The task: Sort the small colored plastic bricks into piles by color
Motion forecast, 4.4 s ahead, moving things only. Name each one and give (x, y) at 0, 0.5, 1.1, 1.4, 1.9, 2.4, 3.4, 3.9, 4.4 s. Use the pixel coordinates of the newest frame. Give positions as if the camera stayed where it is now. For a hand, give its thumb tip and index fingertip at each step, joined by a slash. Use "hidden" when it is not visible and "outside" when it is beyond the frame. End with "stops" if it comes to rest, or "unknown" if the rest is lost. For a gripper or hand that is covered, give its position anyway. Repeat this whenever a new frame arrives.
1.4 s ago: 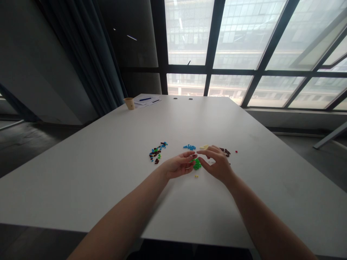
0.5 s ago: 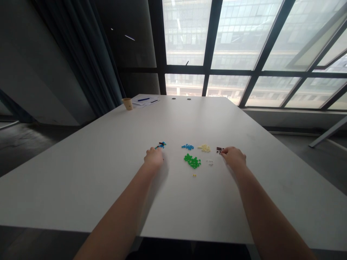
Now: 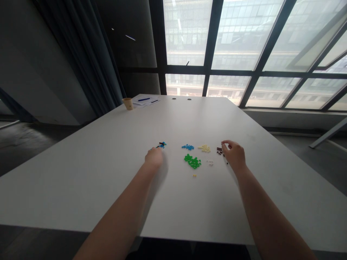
small brown brick: hidden hidden (187, 151) (191, 154) (192, 155) (210, 146) hidden hidden hidden
small brown brick: hidden hidden hidden hidden hidden hidden hidden (182, 148) (191, 156)
left hand: (160, 155)/(161, 156) (162, 153)/(160, 152) (186, 153)/(188, 156) (191, 157)/(192, 159) (193, 158)/(193, 159) (172, 146)/(173, 146) (159, 150)/(163, 150) (180, 150)/(184, 148) (191, 157)/(191, 147)
right hand: (223, 145)/(222, 143) (219, 147)/(216, 146) (201, 155)/(198, 152) (195, 158)/(192, 156) (194, 159)/(194, 159) (209, 146)/(209, 147) (206, 137)/(205, 138) (202, 153)/(200, 153) (194, 157)/(192, 155)

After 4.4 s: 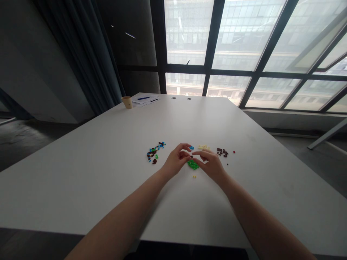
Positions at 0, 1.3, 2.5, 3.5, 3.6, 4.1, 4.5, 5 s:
small brown brick: (191, 157) (220, 155) hidden hidden hidden hidden hidden hidden
small green brick: hidden hidden (183, 150) (194, 156) (193, 156) (187, 165) stops
left hand: (191, 157)/(191, 148) (163, 154)/(163, 151) (181, 154)/(184, 150) (183, 155)/(183, 151) (177, 153)/(175, 150) (161, 160)/(163, 159) (160, 157)/(162, 159) (159, 156)/(161, 158)
right hand: (194, 158)/(192, 156) (222, 156)/(222, 156) (204, 153)/(203, 153) (195, 157)/(194, 157) (195, 158)/(194, 157) (190, 165)/(189, 165) (192, 163)/(188, 163) (194, 163)/(189, 163)

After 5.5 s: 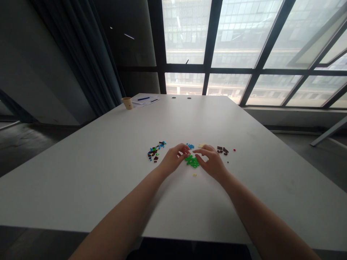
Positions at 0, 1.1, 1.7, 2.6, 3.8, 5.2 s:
tiny pale brick: (190, 151) (196, 151) (211, 150) hidden hidden hidden
long brown brick: hidden hidden hidden hidden (185, 149) (228, 152)
left hand: (189, 154)/(190, 153) (190, 155)/(190, 152) (185, 154)/(185, 154) (155, 159)/(158, 157) (187, 151)/(187, 149) (164, 152)/(164, 148)
right hand: (197, 155)/(193, 153) (200, 152)/(197, 151) (212, 150)/(211, 151) (206, 152)/(207, 156) (200, 154)/(199, 156) (231, 153)/(232, 153)

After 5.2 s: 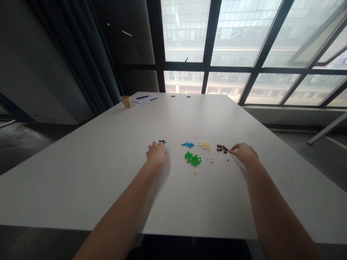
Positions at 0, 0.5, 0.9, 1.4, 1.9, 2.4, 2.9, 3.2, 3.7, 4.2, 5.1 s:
small green brick: hidden hidden hidden hidden hidden (191, 151) (193, 153) (202, 154) (201, 158) (201, 159) hidden
left hand: (164, 150)/(164, 146) (159, 154)/(160, 152) (160, 149)/(162, 150) (164, 151)/(166, 151) (167, 151)/(169, 150) (192, 155)/(192, 152) (194, 157)/(195, 157) (180, 149)/(183, 147) (171, 150)/(176, 150) (169, 149)/(173, 150) (187, 150)/(185, 146)
right hand: (231, 151)/(231, 151) (229, 153)/(229, 152) (223, 144)/(224, 145) (202, 156)/(203, 159) (192, 166)/(193, 170) (201, 151)/(199, 152) (195, 157)/(191, 155) (202, 155)/(200, 154) (204, 161)/(201, 158) (207, 160)/(204, 161) (205, 153)/(202, 154)

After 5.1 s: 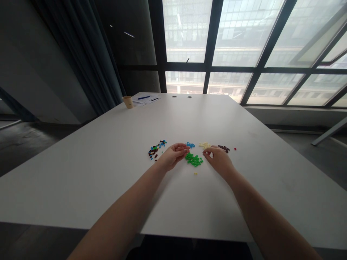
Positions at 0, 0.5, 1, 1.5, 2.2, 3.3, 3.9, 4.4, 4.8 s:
small brown brick: (188, 149) (192, 151) (194, 153) (207, 145) (217, 145) hidden hidden hidden hidden
small brown brick: hidden hidden hidden hidden hidden (188, 149) (192, 153) (194, 153) (219, 147)
left hand: (188, 151)/(185, 147) (191, 151)/(190, 148) (194, 154)/(193, 151) (187, 148)/(186, 147) (161, 150)/(164, 149) (190, 151)/(187, 145) (193, 155)/(191, 147) (194, 154)/(192, 149) (168, 151)/(168, 148)
right hand: (206, 154)/(203, 155) (201, 153)/(198, 153) (197, 155)/(194, 152) (209, 146)/(207, 146) (218, 145)/(215, 145) (203, 151)/(199, 147) (196, 156)/(194, 154) (197, 155)/(195, 157) (221, 146)/(220, 147)

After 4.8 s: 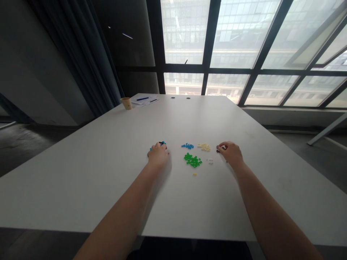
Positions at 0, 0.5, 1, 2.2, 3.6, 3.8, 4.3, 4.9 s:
small green brick: hidden hidden hidden (194, 153) (201, 161) stops
left hand: (168, 152)/(167, 149) (163, 154)/(166, 155) (162, 151)/(167, 149) (193, 156)/(194, 151) (164, 155)/(167, 155) (164, 155)/(167, 155) (158, 150)/(161, 149) (156, 151)/(157, 149)
right hand: (220, 147)/(219, 147) (219, 148)/(219, 149) (223, 146)/(220, 145) (199, 156)/(193, 154) (202, 161)/(200, 163) (204, 159)/(201, 160) (209, 158)/(205, 158) (207, 159)/(204, 159)

